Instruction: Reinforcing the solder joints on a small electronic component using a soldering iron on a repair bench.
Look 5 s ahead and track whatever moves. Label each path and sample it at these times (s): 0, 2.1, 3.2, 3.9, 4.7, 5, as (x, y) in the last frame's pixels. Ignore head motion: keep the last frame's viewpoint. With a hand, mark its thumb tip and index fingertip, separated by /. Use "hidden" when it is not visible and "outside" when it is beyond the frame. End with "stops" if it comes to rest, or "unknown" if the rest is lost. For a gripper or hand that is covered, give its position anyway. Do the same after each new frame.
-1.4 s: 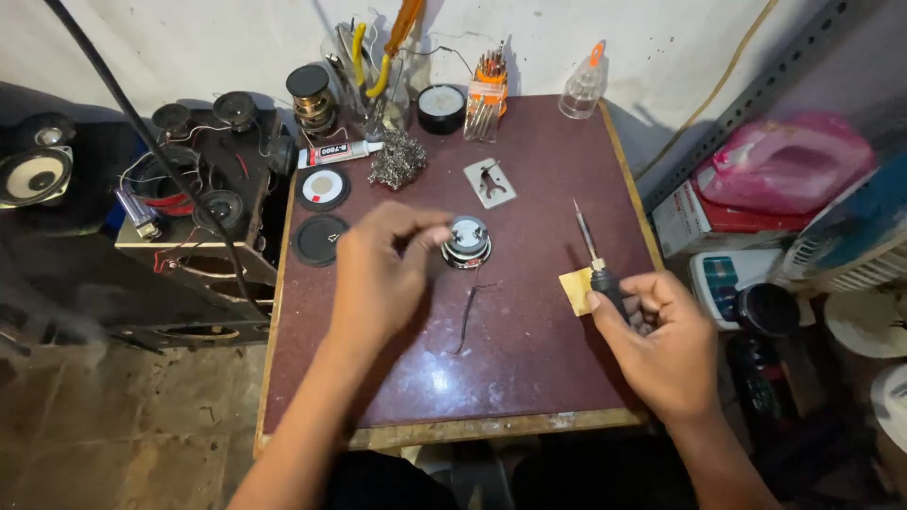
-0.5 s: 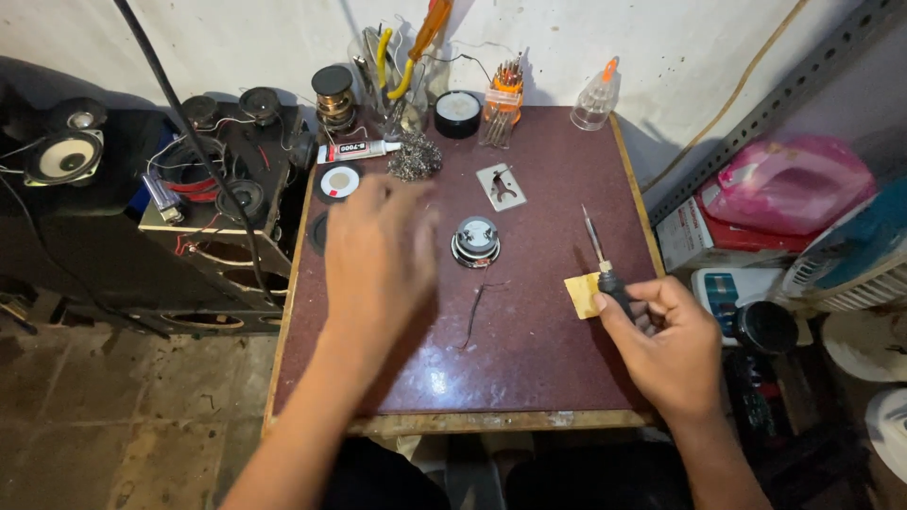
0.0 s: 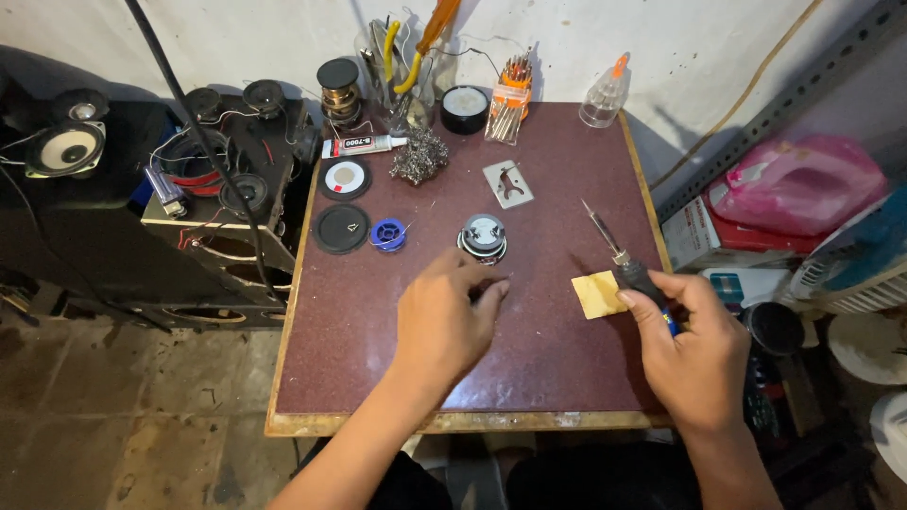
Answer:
soldering iron with blue handle: (633, 278) (620, 276) (587, 242) (679, 257) (672, 251) (670, 251)
right hand: (629, 296)/(656, 277) (606, 279)/(626, 264) (622, 311)/(610, 329) (719, 260)/(696, 281) (710, 259)/(683, 247) (709, 258)/(684, 247)

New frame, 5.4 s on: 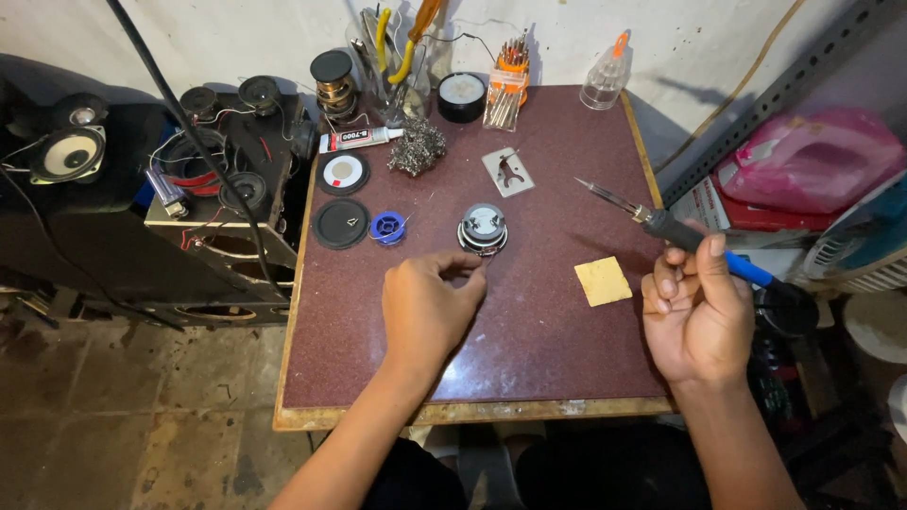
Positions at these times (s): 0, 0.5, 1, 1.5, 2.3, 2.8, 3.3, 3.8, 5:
soldering iron with blue handle: (675, 232) (674, 228) (672, 230) (670, 235) (653, 258) stops
small round silver speaker: (482, 228) (482, 228) (488, 231) (519, 252) stops
short thin black wire: (484, 293) (478, 282) (479, 287) (480, 293) hidden hidden hidden (470, 326) (473, 331)
left hand: (478, 272)/(481, 265) (462, 276)/(469, 264) (500, 254)/(475, 220) (478, 265)/(492, 240) (492, 284)/(482, 298) (491, 286)/(486, 283) (498, 286)/(496, 283) (495, 283)/(502, 277) (491, 277)/(506, 273)
right hand: (715, 239)/(689, 227) (711, 242)/(694, 223) (705, 245)/(693, 220) (698, 249)/(691, 224) (681, 258)/(673, 255) stops

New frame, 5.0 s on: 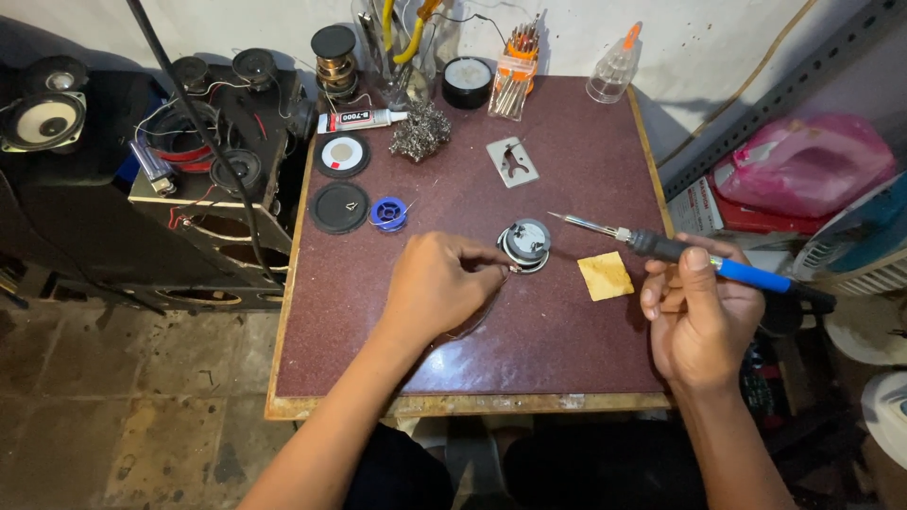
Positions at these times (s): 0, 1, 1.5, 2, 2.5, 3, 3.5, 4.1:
soldering iron with blue handle: (662, 248) (663, 247) (662, 247) (631, 276) (607, 290) (600, 301) (597, 302) (589, 302)
left hand: (495, 268)/(509, 264) (498, 282)/(495, 248) (491, 280)/(495, 264) (488, 279)/(497, 277) stops
right hand: (690, 252)/(682, 246) (691, 251)/(682, 245) (691, 252)/(683, 245) (640, 282)/(652, 266) (612, 300)/(609, 279) (599, 311)/(603, 290) (594, 314)/(600, 292) (588, 312)/(596, 290)

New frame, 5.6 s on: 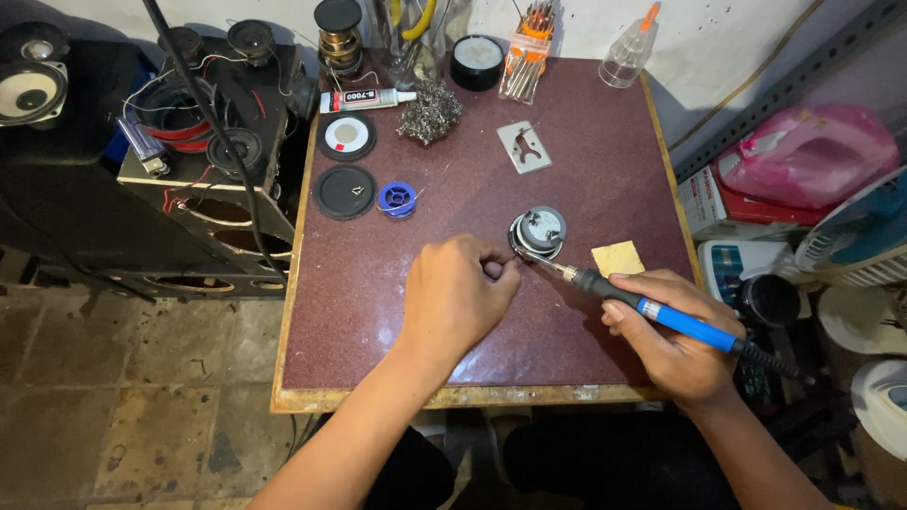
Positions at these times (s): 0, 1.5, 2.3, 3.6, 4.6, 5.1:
soldering iron with blue handle: (608, 290) (650, 276) (649, 267) (628, 274) (634, 271) (635, 271)
right hand: (604, 300)/(611, 282) (663, 285)/(658, 264) (660, 276)/(659, 256) (631, 281)/(642, 268) (637, 278)/(647, 266) (637, 277)/(647, 265)

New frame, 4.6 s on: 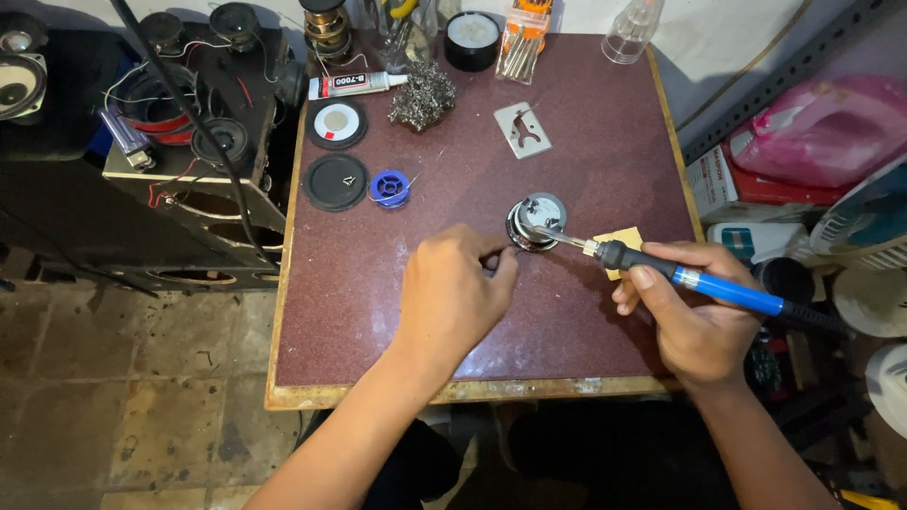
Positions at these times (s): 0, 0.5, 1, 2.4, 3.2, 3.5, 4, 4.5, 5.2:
soldering iron with blue handle: (636, 261) (637, 260) (636, 260) (613, 277) stops
right hand: (639, 268)/(649, 255) (640, 267)/(650, 254) (641, 266)/(650, 253) (611, 283)/(628, 271) (611, 281)/(623, 273) (609, 282)/(621, 272) (613, 281)/(626, 272) (608, 280)/(621, 273) (606, 282)/(619, 272)

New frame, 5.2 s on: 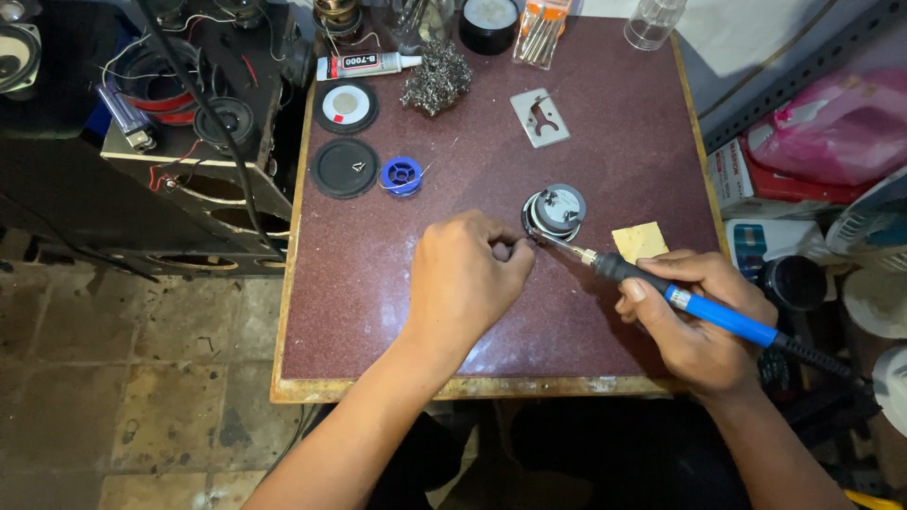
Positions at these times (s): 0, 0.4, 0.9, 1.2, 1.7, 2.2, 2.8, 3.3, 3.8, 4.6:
soldering iron with blue handle: (632, 275) (639, 277) (662, 273) (683, 263) (684, 262) (683, 261) (702, 244) (657, 143) (604, 128) (592, 130)
small round silver speaker: (554, 213) (554, 213) (554, 213) (554, 213) (554, 213) (554, 213) (559, 211) (563, 220) (530, 225) (522, 225)
left hand: (516, 247)/(520, 253) (516, 249)/(521, 254) (516, 248)/(521, 253) (518, 248)/(520, 253) (515, 247)/(521, 252) (518, 248)/(525, 248) (534, 224)/(543, 190) (570, 236)/(584, 209) (506, 241)/(534, 218) (511, 264)/(553, 193)
right hand: (628, 280)/(642, 270) (643, 276)/(659, 269) (667, 274)/(684, 268) (696, 268)/(711, 266) (695, 269)/(713, 264) (695, 267)/(709, 264) (718, 248)/(726, 243) (677, 141)/(668, 144) (619, 116)/(613, 134) (615, 116)/(603, 129)

